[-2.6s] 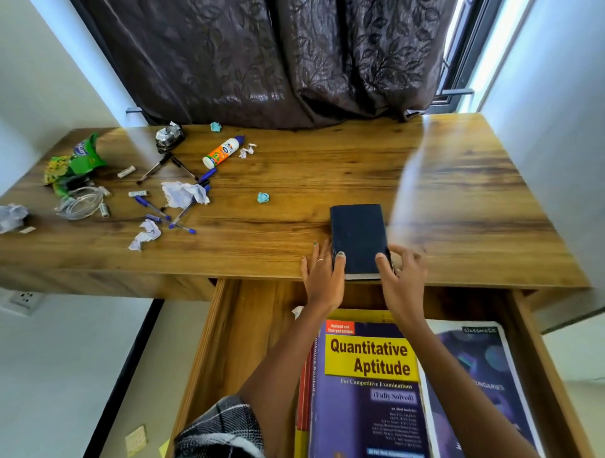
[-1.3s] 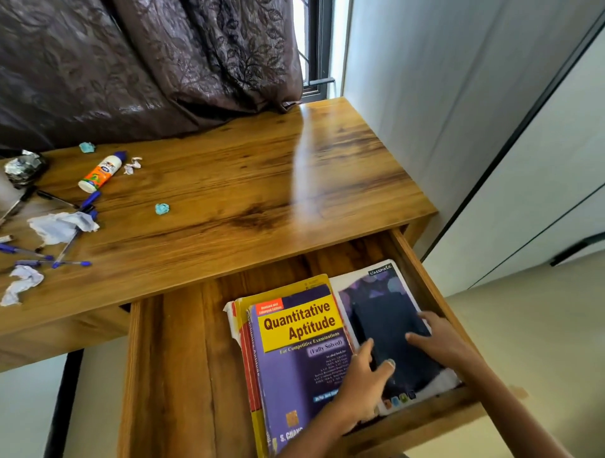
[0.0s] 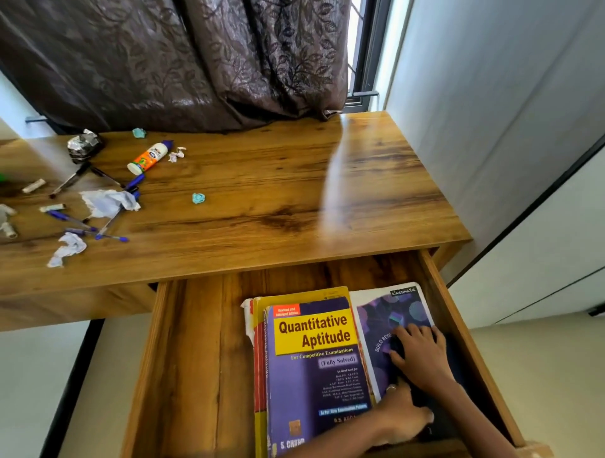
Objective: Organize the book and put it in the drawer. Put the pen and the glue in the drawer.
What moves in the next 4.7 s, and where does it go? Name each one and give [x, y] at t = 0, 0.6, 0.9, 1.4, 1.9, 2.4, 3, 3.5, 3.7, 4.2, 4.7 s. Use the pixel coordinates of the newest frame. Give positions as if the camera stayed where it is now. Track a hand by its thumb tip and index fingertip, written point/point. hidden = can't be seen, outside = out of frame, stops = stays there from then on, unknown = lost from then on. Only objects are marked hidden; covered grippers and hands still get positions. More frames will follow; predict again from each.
small dark blue book: [444, 397] [405, 349] [405, 349] hidden hidden hidden hidden hidden hidden hidden hidden
large crumpled white paper: [109, 202] [109, 202] [109, 202] [109, 202] [109, 202] [109, 202] [109, 202] [97, 203] [97, 201] [130, 172] [117, 168]
blue-capped pen: [109, 223] [109, 223] [109, 223] [109, 223] [109, 223] [109, 223] [109, 223] [109, 223] [109, 223] [109, 223] [117, 209]
left hand: [433, 411]/[404, 370] [291, 355]/[295, 337] [224, 381]/[222, 362] outside/[99, 427] [39, 434]/[34, 397] outside [5, 253]/[13, 228] [42, 229]/[53, 210] [47, 234]/[61, 216] [48, 231]/[60, 211] [38, 222]/[50, 206]
right hand: [386, 346]/[391, 328] [300, 343]/[298, 325] [233, 380]/[226, 356] [134, 438]/[143, 395] [83, 404]/[96, 362] [89, 353]/[104, 331] [54, 270]/[62, 255] [79, 215]/[102, 191] [94, 204]/[100, 189] [132, 190]/[151, 168] [111, 218]/[118, 203]

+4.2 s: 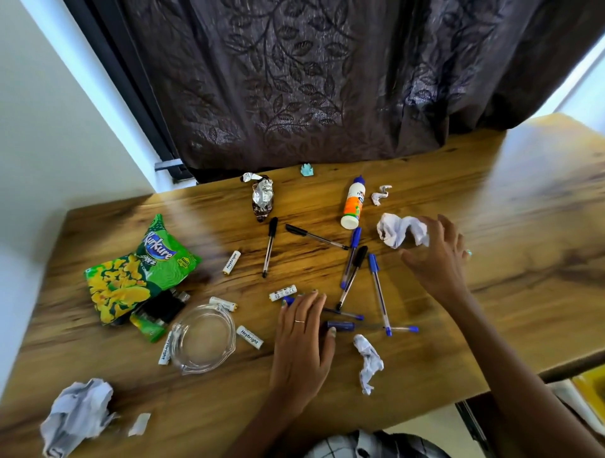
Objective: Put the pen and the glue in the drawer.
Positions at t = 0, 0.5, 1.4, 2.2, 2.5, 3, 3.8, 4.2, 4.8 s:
blue-capped pen: [379, 293] [380, 278] [290, 319] [314, 332] [299, 318] [277, 324] [305, 326] [305, 325] [312, 324]
blue-capped pen: [371, 328] [371, 328] [366, 327] [320, 300] [305, 313] [279, 318] [305, 319] [305, 317] [311, 316]
blue-capped pen: [328, 310] [328, 310] [328, 310] hidden hidden [325, 307] [302, 310] [303, 309] [309, 305]
black-capped pen: [352, 278] [352, 278] [352, 278] [352, 278] [352, 278] [352, 278] [352, 276] [365, 266] [317, 298]
left hand: [331, 327]/[323, 295] [322, 319]/[315, 290] [285, 280]/[299, 263] [284, 276]/[323, 273] [300, 289]/[311, 270] [274, 293]/[285, 276] [305, 292]/[314, 278] [304, 293]/[313, 277] [310, 287]/[324, 276]
right hand: [404, 253]/[421, 220] [387, 293]/[383, 272] [374, 327]/[367, 315] [328, 309]/[326, 305] [332, 301]/[330, 305] [346, 313]/[343, 312] [337, 278]/[342, 284] [359, 287]/[370, 256] [330, 306]/[325, 292]

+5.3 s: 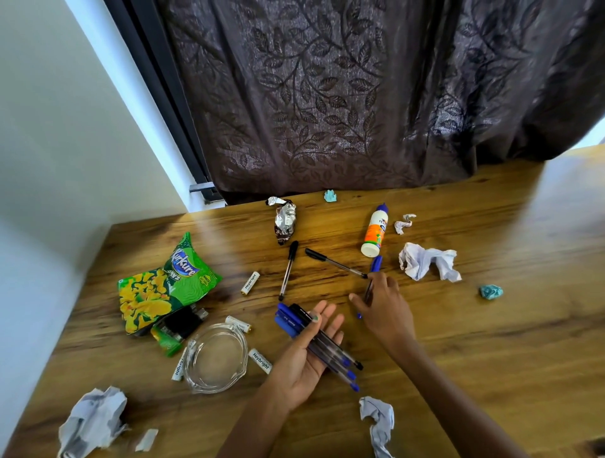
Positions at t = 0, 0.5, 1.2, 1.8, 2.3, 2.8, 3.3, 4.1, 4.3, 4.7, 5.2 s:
blue-capped pen: [317, 353] [317, 352] [302, 346] [295, 335] [275, 344] [267, 373] [297, 433] outside outside outside outside
blue-capped pen: [317, 345] [317, 344] [303, 338] [296, 328] [274, 337] [268, 361] [304, 408] outside outside outside outside
blue-capped pen: [315, 335] [316, 335] [305, 332] [297, 324] [274, 331] [267, 354] [304, 395] outside outside outside hidden
black-capped pen: [327, 336] [328, 335] [308, 328] [299, 314] [276, 326] [265, 365] [297, 442] outside outside outside outside
blue-capped pen: [370, 285] [377, 288] [307, 331] [297, 319] [275, 328] [268, 355] [305, 402] outside outside outside hidden
black-capped pen: [336, 263] [336, 263] [333, 262] [297, 298] [283, 321] [277, 342] [320, 388] outside outside outside outside
black-capped pen: [288, 270] [288, 270] [288, 270] [288, 270] [287, 268] [309, 274] [349, 355] outside outside outside outside
left hand: [322, 321]/[329, 303] [324, 321]/[331, 304] [306, 312]/[313, 296] [298, 305]/[304, 289] [278, 311]/[281, 293] [271, 332]/[274, 310] [313, 370]/[327, 345] outside outside outside outside
right hand: [352, 293]/[369, 274] [382, 303]/[388, 282] [354, 268]/[352, 254] [323, 317]/[315, 306] [283, 269]/[286, 259] [326, 284]/[316, 276] [367, 387]/[358, 362] outside outside outside outside

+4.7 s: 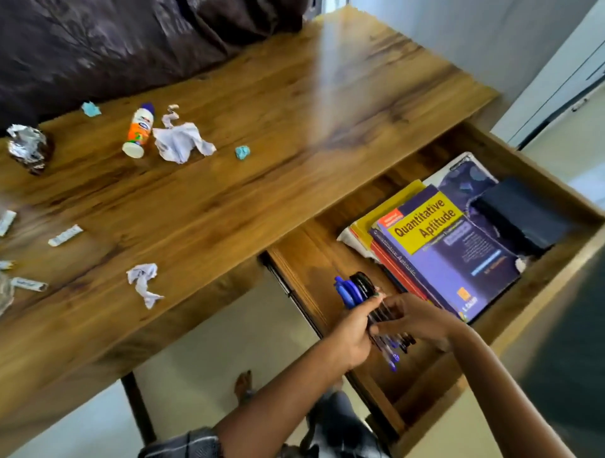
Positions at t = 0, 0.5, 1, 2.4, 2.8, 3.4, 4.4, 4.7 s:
blue-capped pen: [367, 328] [368, 344] [370, 354] [363, 365] [363, 358] stops
blue-capped pen: [370, 321] [373, 341] [376, 351] [368, 359] stops
blue-capped pen: [373, 316] hidden hidden [373, 355] stops
black-capped pen: [380, 314] [378, 334] [381, 341] [377, 346] [381, 349] [381, 349] hidden hidden
blue-capped pen: [376, 315] hidden hidden [375, 352] stops
black-capped pen: [384, 311] [382, 332] [385, 337] [382, 342] [386, 344] [384, 344] hidden hidden
black-capped pen: [388, 308] [385, 328] [387, 332] [385, 338] [389, 342] [388, 340] hidden hidden
left hand: [384, 299]/[389, 296] [365, 319]/[348, 315] [354, 296]/[355, 275] [351, 307]/[348, 304] [354, 319]/[349, 305] [357, 319]/[347, 308] [198, 246]/[193, 223] [132, 254]/[138, 237]
right hand: [369, 330]/[367, 322] [373, 350]/[372, 339] [387, 350]/[389, 339] [381, 332]/[380, 325] [369, 331]/[363, 301] [373, 332]/[367, 302] [232, 239]/[224, 228] [131, 198]/[128, 188]

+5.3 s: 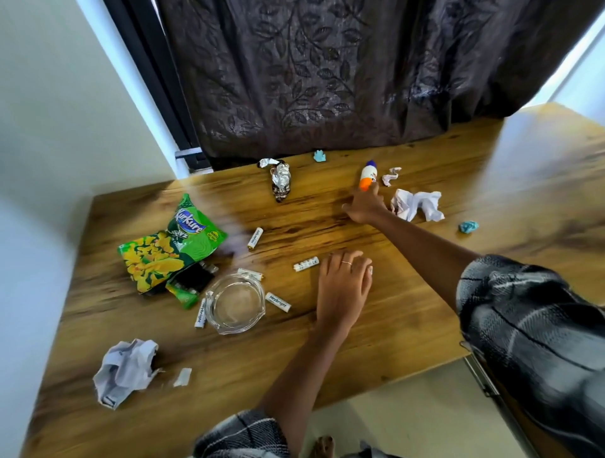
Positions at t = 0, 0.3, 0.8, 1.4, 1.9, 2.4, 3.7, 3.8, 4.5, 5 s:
white and orange glue bottle: [367, 179] [362, 183] [402, 198] outside outside outside outside stops
wooden drawer: [529, 397] [529, 397] [529, 397] [529, 397] [529, 397] [529, 397] outside outside outside outside
left hand: [365, 269]/[365, 263] [364, 269]/[363, 261] [362, 268]/[361, 258] [402, 290]/[384, 262] [561, 360]/[533, 319] outside outside outside outside [582, 373]/[538, 297]
right hand: [344, 205]/[353, 189] [363, 196]/[363, 195] [415, 225]/[427, 211] outside outside outside outside outside outside [575, 368]/[592, 314]

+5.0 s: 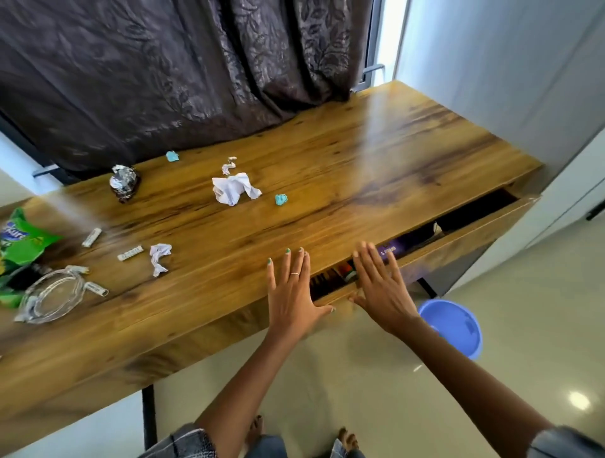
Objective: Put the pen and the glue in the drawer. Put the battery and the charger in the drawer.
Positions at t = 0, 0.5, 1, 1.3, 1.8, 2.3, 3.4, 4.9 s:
wooden drawer: [411, 255] [412, 239] [399, 252] [399, 252] [399, 252] [399, 252] [399, 252] hidden
wooden drawer: [142, 368] [142, 368] [142, 368] [142, 368] [142, 368] [94, 393] [137, 426] [103, 429]
left hand: [338, 304]/[304, 248] [319, 291]/[315, 255] [304, 294]/[296, 264] [238, 355]/[223, 317] [116, 408]/[71, 399] [45, 420]/[102, 397] outside [43, 330]/[20, 327]
right hand: [350, 301]/[359, 255] [345, 271]/[342, 255] [335, 288]/[326, 263] [266, 329]/[255, 309] [158, 378]/[140, 352] [126, 389]/[109, 359] [129, 436]/[128, 409] [81, 300]/[79, 299]

